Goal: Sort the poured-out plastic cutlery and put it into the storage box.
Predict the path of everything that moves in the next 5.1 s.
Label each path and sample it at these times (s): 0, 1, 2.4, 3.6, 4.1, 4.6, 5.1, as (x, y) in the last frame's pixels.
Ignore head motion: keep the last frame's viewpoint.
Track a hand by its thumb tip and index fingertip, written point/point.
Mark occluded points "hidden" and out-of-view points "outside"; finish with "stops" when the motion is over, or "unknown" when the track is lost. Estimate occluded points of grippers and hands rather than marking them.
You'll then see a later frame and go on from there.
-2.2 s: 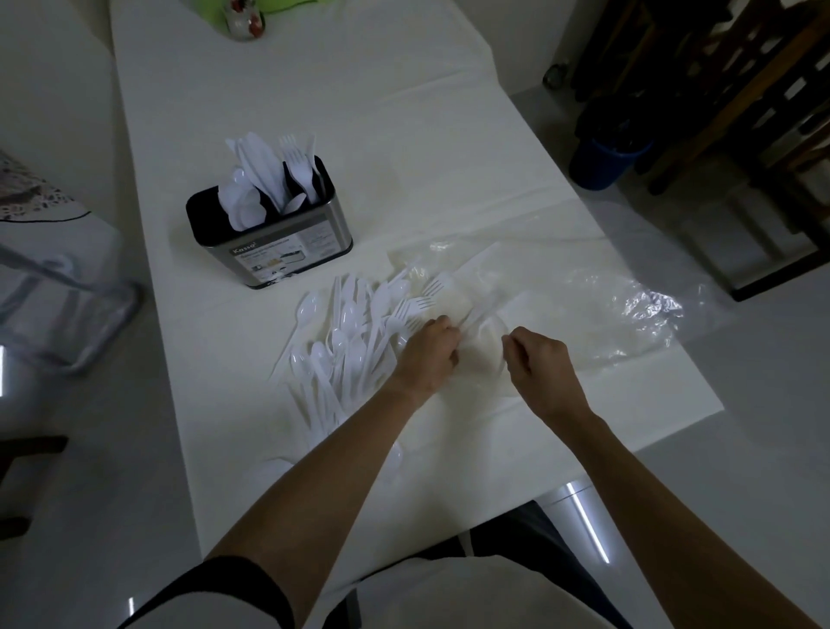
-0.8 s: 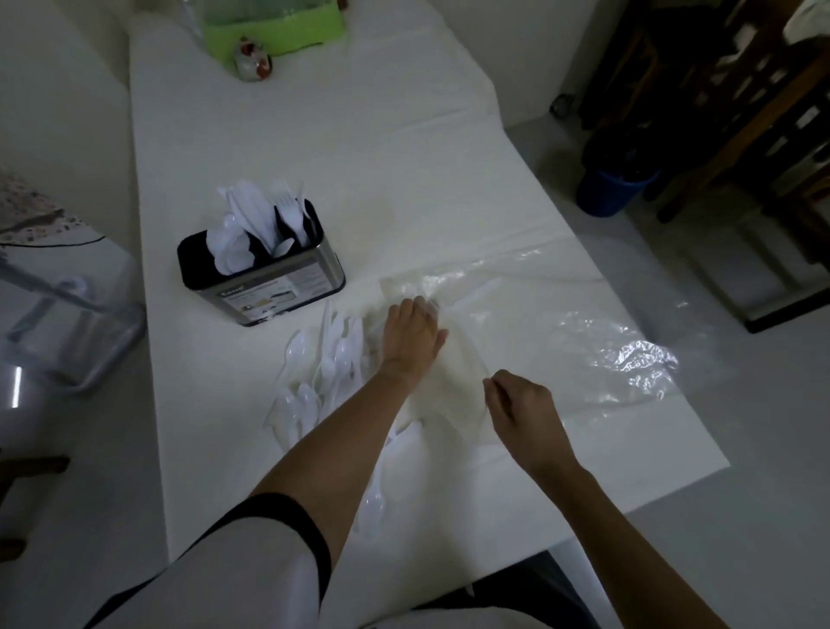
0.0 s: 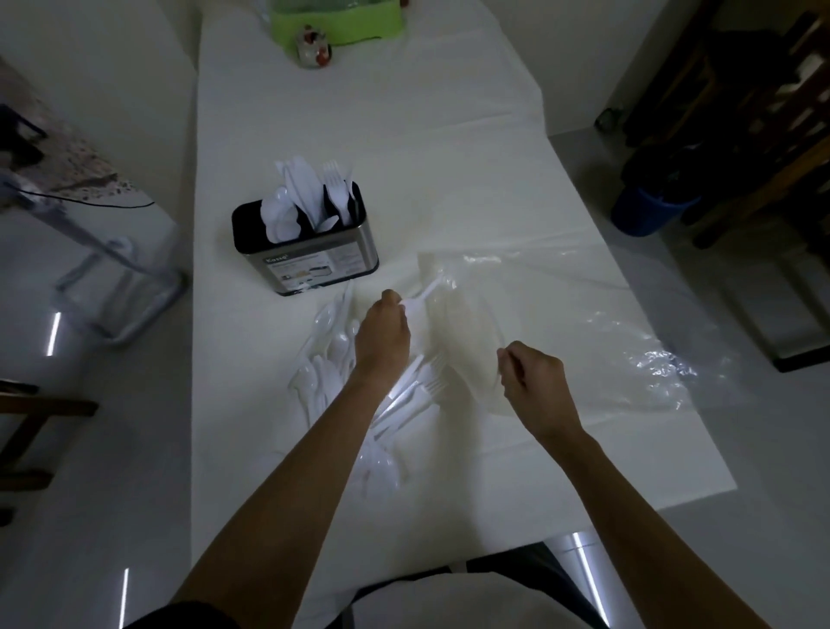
clear plastic bag: (558, 331) (570, 333) (569, 347) (564, 316) (535, 257) (527, 248) (524, 254)
left hand: (397, 301)/(396, 299) (440, 372)/(470, 398) (479, 418)/(480, 416) (509, 346)/(510, 355) (471, 314)/(478, 333) (473, 332)/(473, 343) (515, 340)/(484, 314)
right hand: (504, 349)/(511, 376) (500, 336)/(516, 358) (586, 281)/(604, 242) (654, 293)/(658, 301) (631, 275)/(631, 282) (616, 268)/(616, 272) (598, 301)/(605, 271)

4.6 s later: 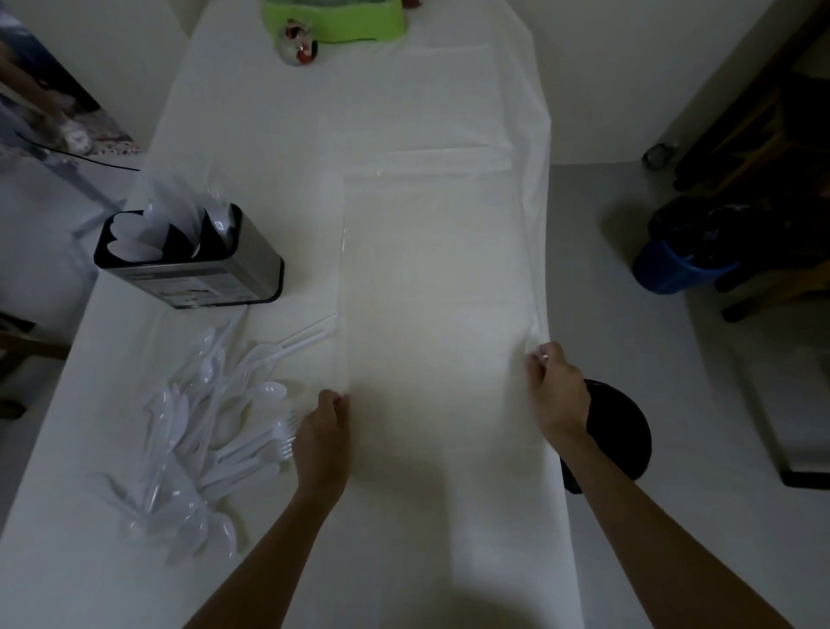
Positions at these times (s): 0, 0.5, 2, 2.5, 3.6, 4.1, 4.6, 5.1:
bunch of white plastic spoons: hidden hidden (267, 371) (237, 397) (237, 435) (165, 420) (157, 421) (170, 428)
white plastic spoon: hidden (114, 506) (98, 500) (101, 442) (141, 415) (125, 403) hidden hidden
left hand: (340, 397)/(340, 408) (388, 414)/(370, 375) (97, 475)/(87, 461) (121, 424)/(121, 410) (169, 394)/(169, 386) (154, 372)/(143, 360) (151, 388)/(168, 380) (166, 409)/(177, 394)
right hand: (534, 355)/(538, 358) (499, 390)/(521, 356) (277, 364)/(279, 366) (245, 380)/(235, 393) (243, 401)/(242, 410) (171, 404)/(148, 421) (138, 444)/(138, 455) (165, 439)/(162, 454)

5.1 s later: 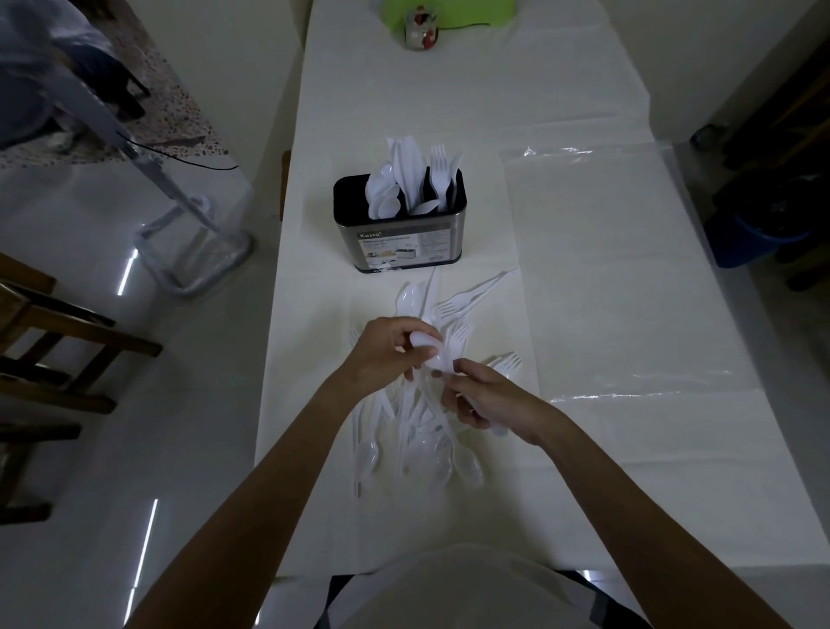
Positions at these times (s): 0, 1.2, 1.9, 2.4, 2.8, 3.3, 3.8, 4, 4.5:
bunch of white plastic spoons: (441, 363) (466, 328) (466, 349) (455, 300) (408, 148) (386, 202) stops
left hand: (433, 346)/(438, 335) (428, 299)/(430, 292) (442, 319)/(454, 302) (367, 217)/(364, 200) (336, 197)/(338, 188) (338, 198)/(344, 189) (335, 204)/(348, 196) (353, 269)/(359, 264) (434, 327)/(435, 310)
right hand: (443, 371)/(438, 386) (466, 347)/(446, 358) (459, 336)/(455, 355) (449, 276)/(446, 282) (414, 133)/(408, 134) (394, 192)/(385, 180) (411, 212)/(398, 183) (440, 256)/(433, 233) (502, 385)/(496, 384)

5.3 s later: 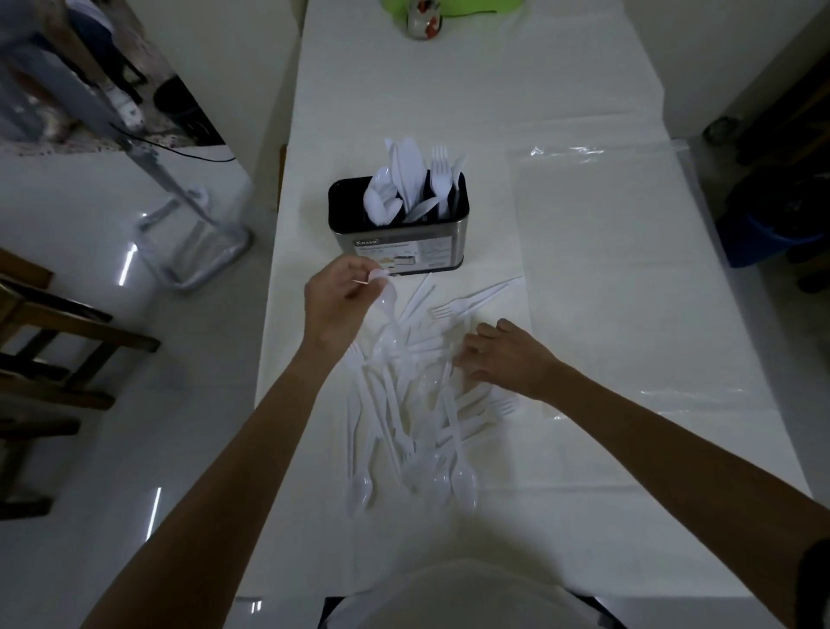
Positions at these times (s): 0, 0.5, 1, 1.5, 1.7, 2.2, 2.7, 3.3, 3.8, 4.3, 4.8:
white plastic spoon: (386, 305) (380, 397) (389, 408) (418, 391) (436, 377) hidden hidden hidden hidden hidden hidden
bunch of white plastic spoons: hidden hidden hidden (424, 345) (442, 383) (487, 401) (463, 417) (505, 377) (494, 349) (486, 373) (478, 368)
left hand: (381, 279)/(377, 273) (367, 367)/(368, 361) (374, 381)/(377, 376) (409, 358)/(404, 348) (421, 343)/(409, 331) (455, 369)/(442, 366) (440, 365)/(422, 349) (441, 338)/(442, 338) (468, 339)/(462, 326) (467, 336)/(465, 327) (473, 343)/(466, 298)
right hand: (480, 387)/(465, 370) (462, 378)/(453, 362) (463, 379)/(456, 373) (440, 358)/(441, 367) (445, 362)/(441, 375) (485, 421)/(484, 431) (453, 473)/(458, 457) (496, 400)/(516, 404) (486, 369)/(486, 388) (485, 370)/(459, 385) (478, 386)/(486, 409)

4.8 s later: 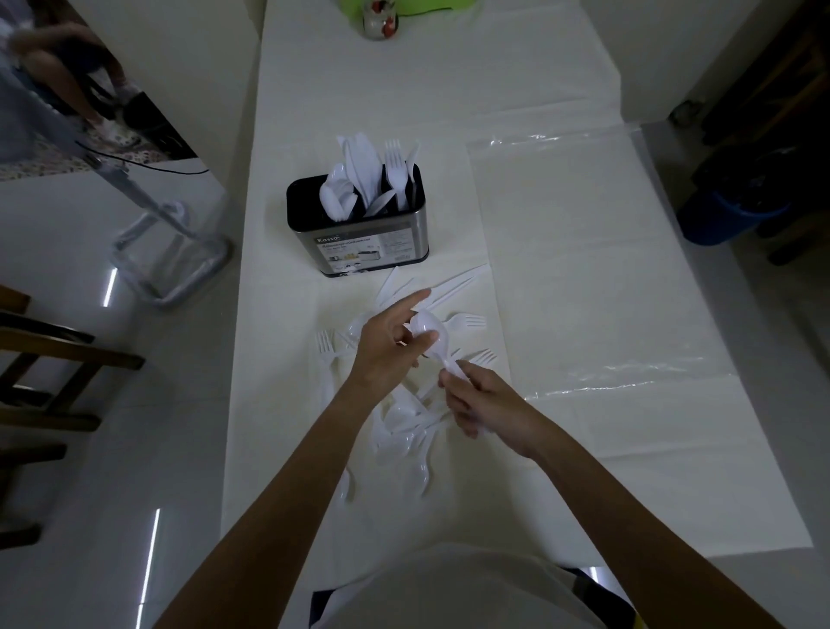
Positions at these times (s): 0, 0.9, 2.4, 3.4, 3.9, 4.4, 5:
bunch of white plastic spoons: (441, 353) (510, 351) (460, 365) (442, 363) (426, 352) (430, 345) (360, 168)
left hand: (435, 329)/(426, 286) (438, 326)/(431, 333) (440, 340)/(419, 305) (447, 326)/(432, 327) (435, 318)/(429, 322) (431, 296)/(425, 294) (295, 205)/(291, 194)
right hand: (441, 371)/(449, 392) (504, 376)/(502, 389) (444, 352)/(440, 374) (422, 382)/(447, 400) (428, 376)/(433, 399) (415, 342)/(417, 359) (349, 152)/(351, 171)

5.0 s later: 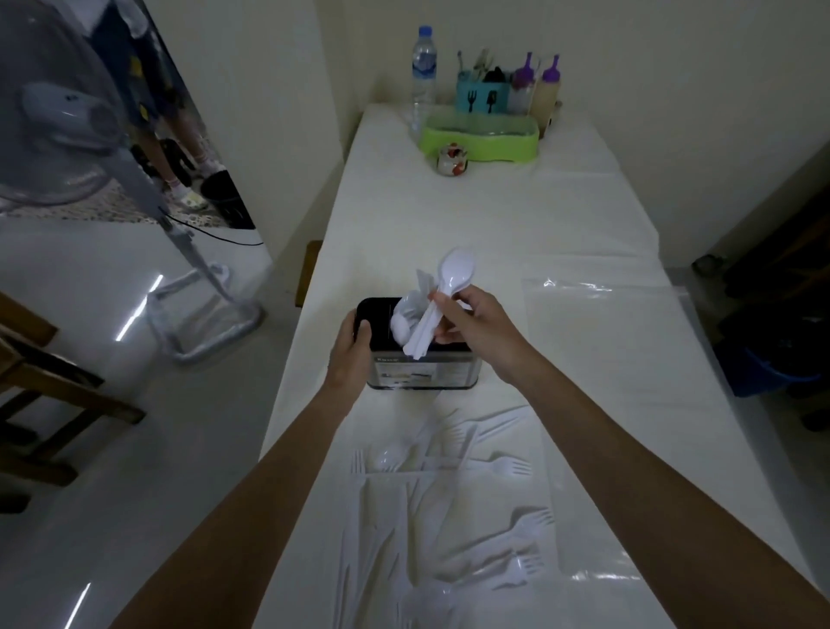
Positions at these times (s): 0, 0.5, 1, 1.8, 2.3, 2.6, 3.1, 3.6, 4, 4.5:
bunch of white plastic spoons: (437, 305) (412, 309) (403, 324) (408, 315) stops
white plastic spoon: (364, 581) (364, 581) (364, 581) (364, 581) (369, 604) (368, 605) (304, 540) (411, 582) (436, 580) (476, 581)
few white plastic spoons: hidden hidden hidden (441, 594) (441, 594) (428, 599) (450, 602) (458, 543) (492, 561) (494, 566)
left hand: (364, 322)/(359, 309) (364, 328)/(362, 310) (361, 327)/(362, 310) (329, 551)/(325, 571) outside outside (287, 554)/(286, 565) (390, 561)/(398, 542) (417, 547)/(425, 545) (468, 550)/(471, 541)
right hand: (434, 294)/(430, 308) (401, 328)/(417, 330) (397, 334)/(422, 357) (457, 573)/(447, 567) (440, 544)/(440, 546) outside/(438, 611) outside/(448, 603) (446, 570)/(457, 577) (484, 546)/(443, 563) (506, 560)/(482, 571)

